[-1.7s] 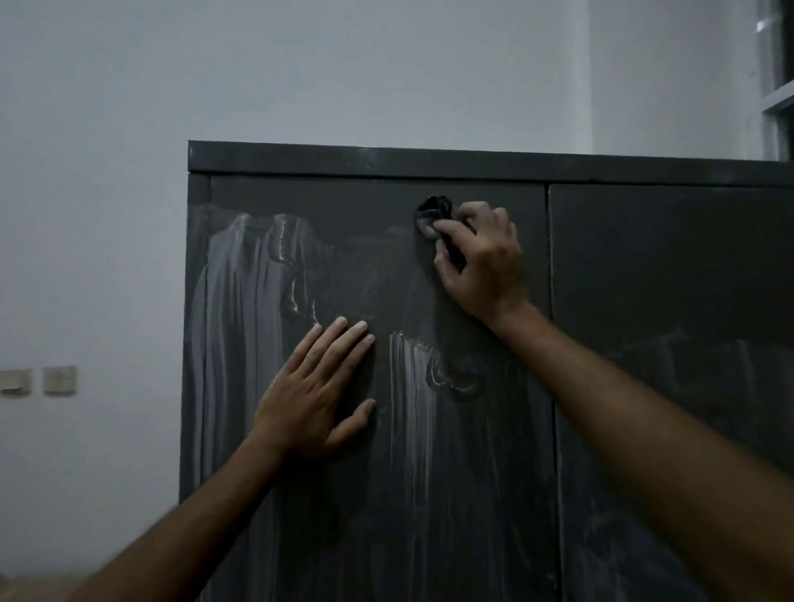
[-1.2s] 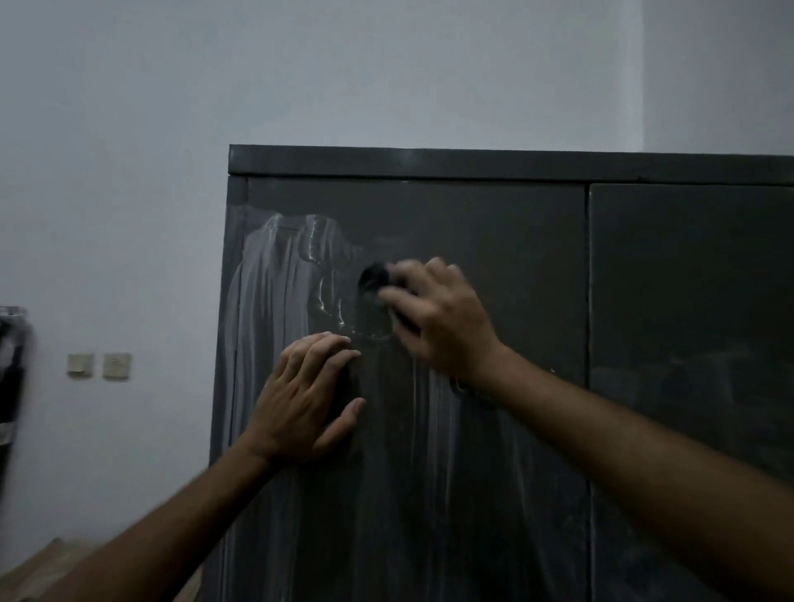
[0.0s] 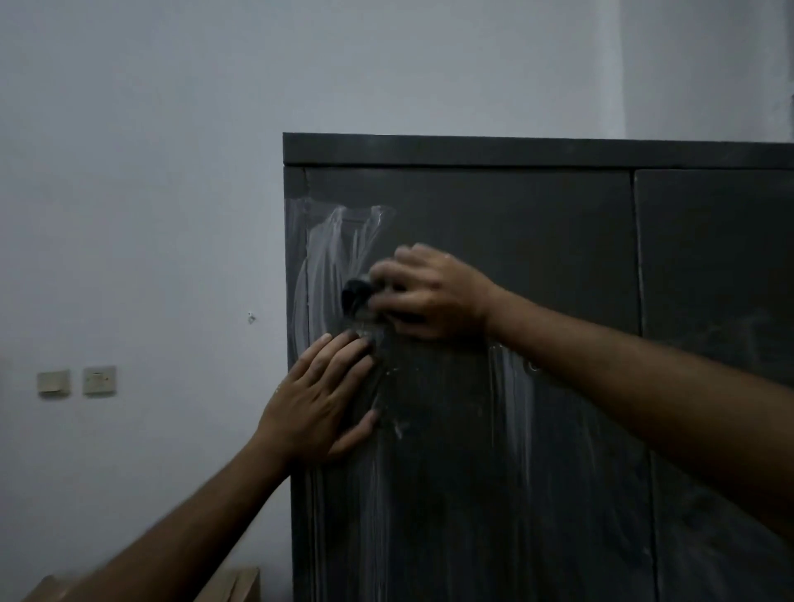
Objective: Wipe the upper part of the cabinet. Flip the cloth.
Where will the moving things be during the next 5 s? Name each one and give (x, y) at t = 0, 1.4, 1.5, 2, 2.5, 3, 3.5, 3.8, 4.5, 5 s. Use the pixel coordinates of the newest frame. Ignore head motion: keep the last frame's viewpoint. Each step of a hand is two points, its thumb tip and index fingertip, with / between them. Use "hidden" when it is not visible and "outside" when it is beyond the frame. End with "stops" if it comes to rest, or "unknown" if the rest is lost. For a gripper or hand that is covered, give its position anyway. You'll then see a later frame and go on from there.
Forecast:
gray and black cleaning cloth: (361, 297) (286, 274) (299, 200) (288, 194) (295, 309) (343, 201) (398, 319) (424, 382) (429, 450) (383, 450)
left hand: (378, 404)/(369, 350) (374, 404)/(371, 351) (374, 403)/(370, 351) (372, 401)/(369, 352) (371, 399)/(367, 353) (371, 404)/(368, 356) (389, 400)/(376, 362) (417, 363)/(416, 364) (379, 411)/(399, 411) (365, 377)/(397, 407)
right hand: (390, 310)/(376, 297) (312, 282)/(291, 256) (318, 221)/(307, 193) (303, 220)/(300, 197) (322, 320)/(296, 305) (358, 208)/(349, 189) (396, 321)/(395, 308) (415, 361)/(413, 353) (439, 349)/(422, 385) (436, 444)/(439, 421)

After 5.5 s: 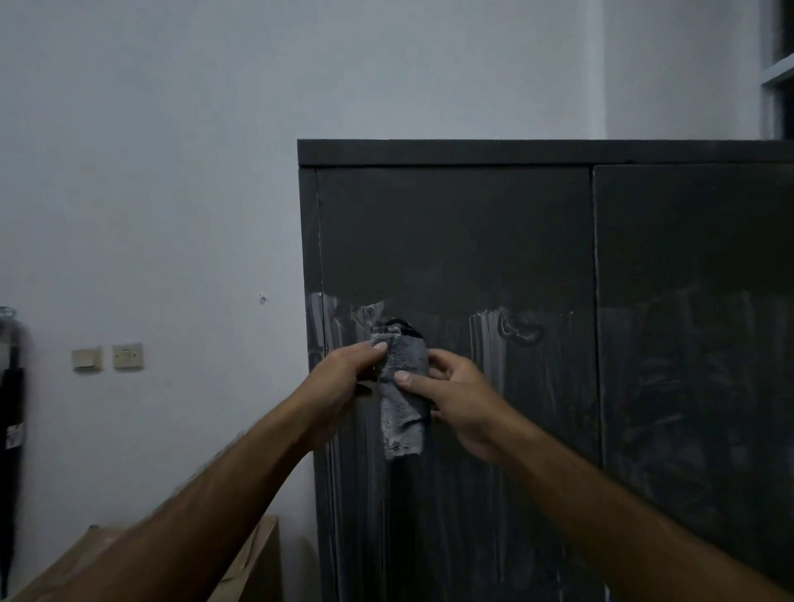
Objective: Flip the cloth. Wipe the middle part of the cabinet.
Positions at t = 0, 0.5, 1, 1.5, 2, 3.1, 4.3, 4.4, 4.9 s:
gray and black cleaning cloth: (401, 386) (371, 322) (362, 263) (352, 274) (365, 253) (417, 307) (498, 184) (493, 202) (463, 230)
left hand: (382, 343)/(402, 353) (353, 301)/(364, 305) (347, 282)/(342, 256) (353, 291)/(340, 276) (369, 276)/(353, 257) (412, 327)/(409, 300) (494, 200)/(487, 180) (484, 216)/(484, 194) (454, 248)/(454, 223)
right hand: (397, 372)/(398, 358) (372, 326)/(373, 312) (490, 282)/(499, 280) (556, 283)/(561, 281) (569, 308)/(572, 281) (569, 310)/(570, 289) stops

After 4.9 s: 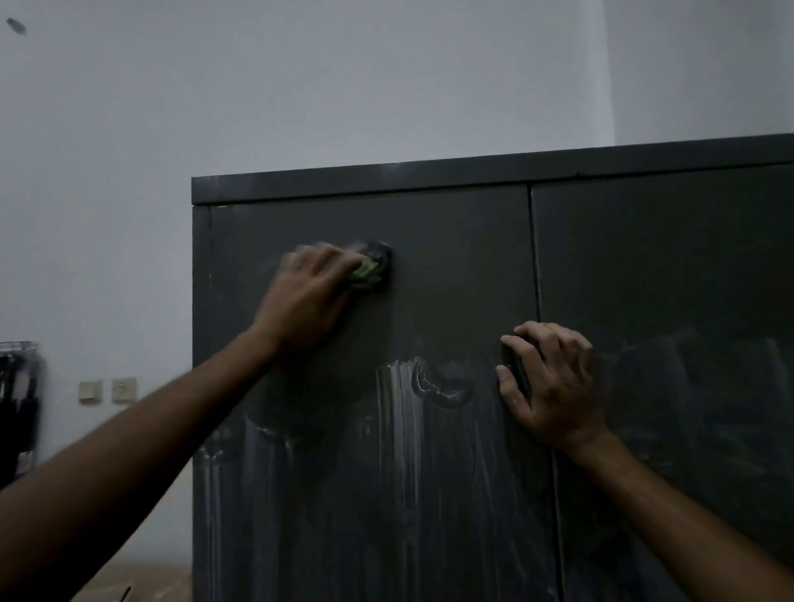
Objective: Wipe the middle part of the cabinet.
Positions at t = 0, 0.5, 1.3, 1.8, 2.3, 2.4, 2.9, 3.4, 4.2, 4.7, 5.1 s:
gray and black cleaning cloth: (367, 266) (304, 305) (398, 392) (397, 301) (444, 290) (511, 376) (546, 370) (562, 302) (629, 286) (693, 304) (739, 310)
left hand: (354, 287)/(357, 259) (290, 329)/(291, 298) (374, 407)/(387, 376) (391, 328)/(389, 294) (443, 316)/(435, 284) (497, 393)/(508, 360) (523, 387)/(542, 350) (549, 323)/(548, 288) (623, 308)/(615, 276) (690, 334)/(680, 296) (733, 338)/(725, 301)
right hand: (503, 366)/(512, 338) (503, 368)/(513, 340) (507, 366)/(515, 338) (555, 402)/(580, 366) (554, 422)/(593, 385) (557, 421)/(594, 385) (556, 422)/(592, 385) (638, 442)/(672, 406) (695, 493)/(698, 438) (699, 494)/(692, 450) (700, 493)/(692, 449)

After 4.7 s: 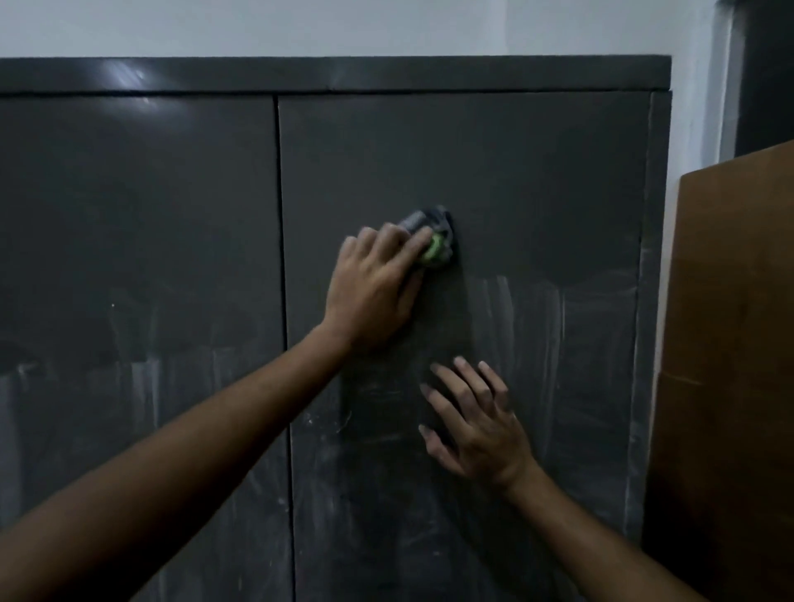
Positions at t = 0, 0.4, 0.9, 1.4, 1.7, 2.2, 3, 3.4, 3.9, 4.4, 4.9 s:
gray and black cleaning cloth: (429, 238) (469, 247) (528, 303) (556, 296) (567, 290) (598, 235) (648, 202) (644, 201) (660, 226) (668, 182) (656, 220)
left hand: (421, 268)/(421, 230) (459, 273)/(462, 237) (503, 318)/(525, 285) (529, 305)/(548, 278) (543, 306)/(567, 276) (573, 263)/(581, 222) (626, 222)/(630, 189) (618, 220)/(625, 188) (642, 240)/(661, 212) (650, 197)/(666, 170) (637, 238)/(651, 207)
right hand: (426, 419)/(430, 381) (426, 418)/(429, 380) (427, 416)/(428, 381) (428, 417)/(428, 381) (477, 414)/(478, 377) (572, 403)/(609, 367) (572, 404)/(606, 368) stops

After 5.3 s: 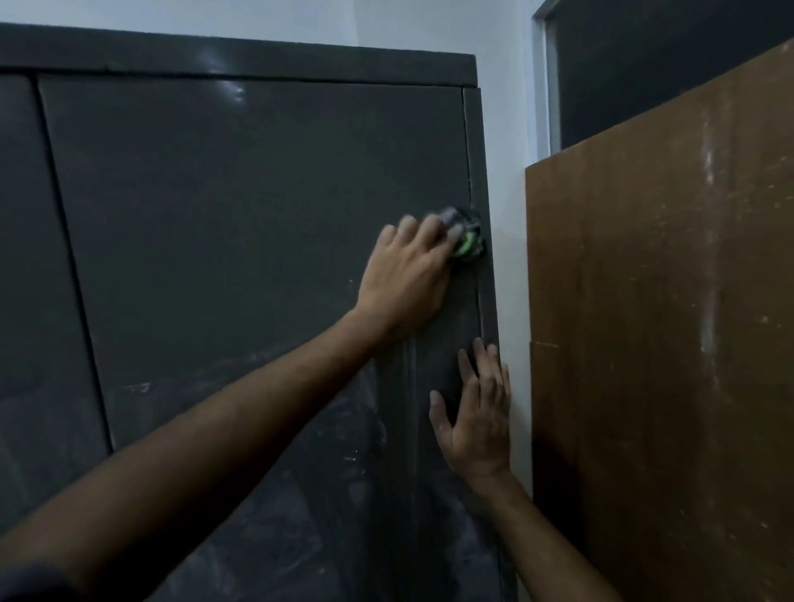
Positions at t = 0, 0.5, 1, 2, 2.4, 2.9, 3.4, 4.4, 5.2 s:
gray and black cleaning cloth: (462, 236) (476, 345) (488, 356) (354, 424) (320, 424) (297, 399) (280, 340) (190, 308) (53, 317)
left hand: (446, 267)/(453, 228) (456, 383)/(469, 323) (345, 407)/(361, 373) (267, 464)/(265, 408) (264, 461)/(260, 408) (218, 471)/(208, 407) (199, 486)/(175, 424) (38, 559)/(22, 476) outside
right hand: (435, 390)/(462, 351) (469, 362)/(465, 366) (500, 348)/(506, 346) (353, 444)/(364, 414) (326, 432)/(330, 412) (311, 405)/(286, 376) (291, 355)/(277, 316) (192, 343)/(195, 295) (65, 352)/(63, 299)

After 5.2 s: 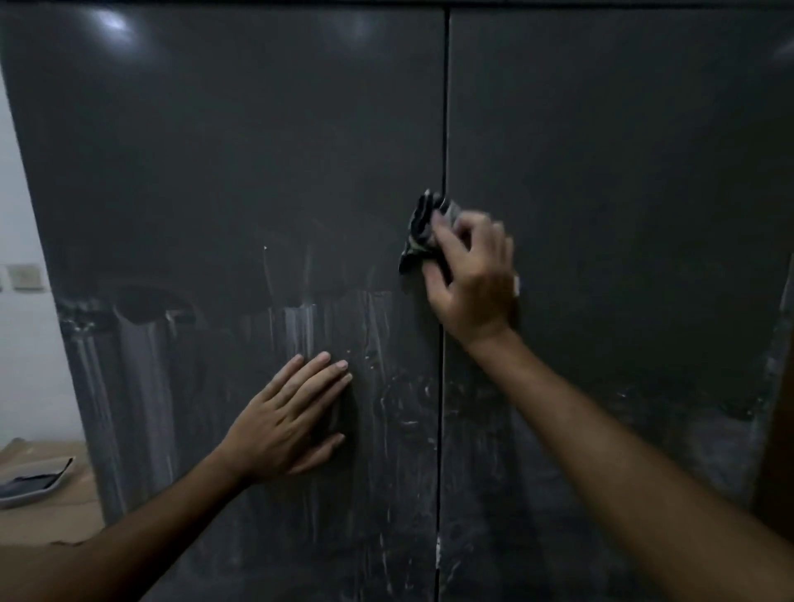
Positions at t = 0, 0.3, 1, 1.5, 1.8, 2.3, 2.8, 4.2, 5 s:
gray and black cleaning cloth: (428, 230) (372, 279) (302, 338) (297, 323) (258, 339) (254, 345) (238, 241) (65, 359) (70, 358)
left hand: (342, 425)/(341, 367) (288, 419)/(291, 361) (286, 419)/(290, 363) (227, 425)/(207, 363) (227, 425)/(208, 365) (227, 426)/(209, 365) (228, 426)/(210, 366) (167, 443)/(154, 391) (160, 449)/(164, 414)
right hand: (432, 259)/(438, 215) (390, 292)/(371, 261) (318, 355)/(307, 329) (318, 330)/(300, 308) (278, 347)/(260, 323) (275, 347)/(261, 335) (260, 255)/(246, 236) (89, 363)/(80, 349) (94, 358)/(80, 342)

